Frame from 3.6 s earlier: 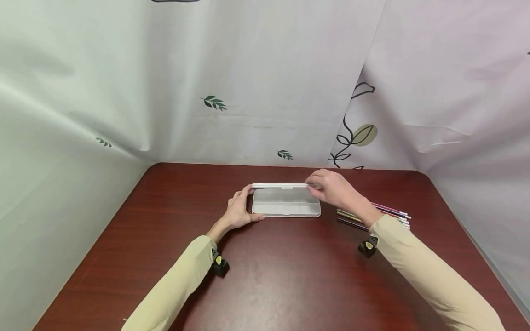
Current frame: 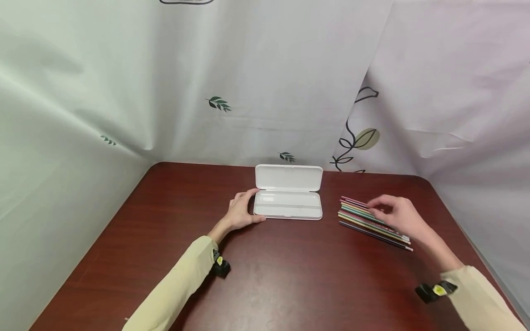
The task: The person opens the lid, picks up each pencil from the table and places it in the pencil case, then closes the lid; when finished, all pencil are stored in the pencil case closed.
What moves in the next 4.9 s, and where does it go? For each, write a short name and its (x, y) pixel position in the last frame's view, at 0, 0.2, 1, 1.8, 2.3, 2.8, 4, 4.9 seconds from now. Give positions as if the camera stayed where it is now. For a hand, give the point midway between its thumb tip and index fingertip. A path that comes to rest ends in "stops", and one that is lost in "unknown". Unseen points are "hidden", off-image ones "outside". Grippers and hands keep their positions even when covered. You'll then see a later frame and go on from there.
dark blue pencil: (374, 236) (374, 236) (374, 235) (373, 234) (372, 234) (353, 222) (298, 200) (288, 202)
right hand: (369, 211) (383, 227) (396, 247) (394, 247) (393, 246) (374, 230) (318, 204) (304, 203)

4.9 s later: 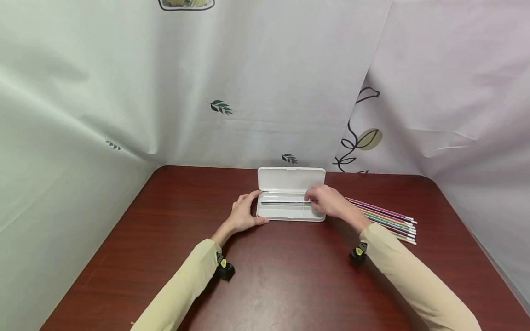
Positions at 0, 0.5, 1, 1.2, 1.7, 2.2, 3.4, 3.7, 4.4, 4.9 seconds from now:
yellow pencil: (380, 231) (380, 231) (380, 231) (380, 231) (380, 231) (378, 230) (377, 231) (377, 230) (363, 220) (342, 211)
right hand: (307, 204) (311, 199) (349, 207) (366, 217) (399, 238) (404, 243) (403, 245) (403, 246) (388, 232) (365, 220)

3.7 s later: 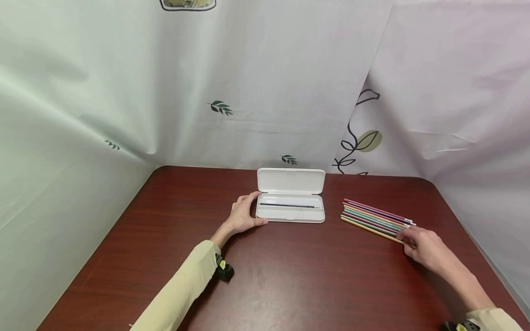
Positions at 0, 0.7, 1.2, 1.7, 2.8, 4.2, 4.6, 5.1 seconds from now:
yellow pencil: (377, 232) (362, 222) (342, 213) (322, 208) (293, 204) (290, 207) stops
right hand: (402, 247) (387, 234) (365, 222) (344, 215) (316, 207) (328, 204) (369, 222) (394, 236)

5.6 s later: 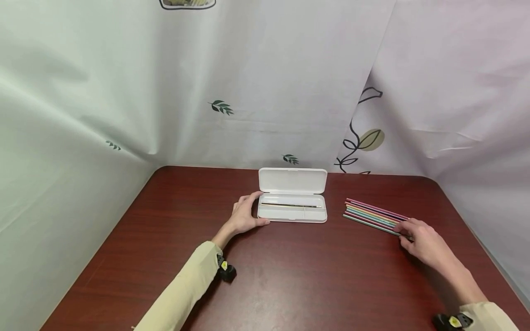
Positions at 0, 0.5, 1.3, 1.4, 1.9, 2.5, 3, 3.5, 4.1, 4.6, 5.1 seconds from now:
green pencil: (378, 227) (379, 227) (374, 225) (371, 223) (348, 212) (322, 203) (303, 199) (294, 201) stops
right hand: (399, 238) (399, 239) (394, 235) (390, 232) (368, 219) (341, 209) (324, 204) (313, 205) (306, 206) (321, 200) (375, 220)

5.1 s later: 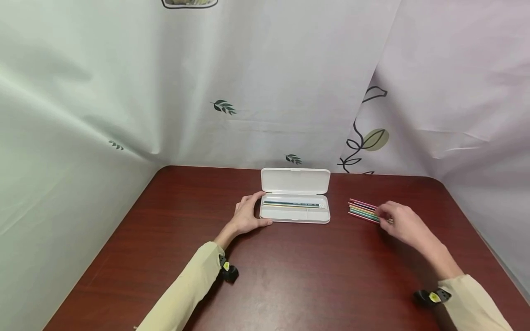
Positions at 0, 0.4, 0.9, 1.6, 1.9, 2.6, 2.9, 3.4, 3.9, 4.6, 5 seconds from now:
pink pencil: (376, 222) (376, 222) (384, 225) (384, 226) (384, 226) (384, 224) (378, 220) (361, 214) (334, 205) (313, 202) (302, 200)
right hand: (378, 221) (399, 234) (408, 238) (407, 238) (406, 238) (406, 238) (400, 233) (381, 223) (356, 212) (335, 206) (324, 206)

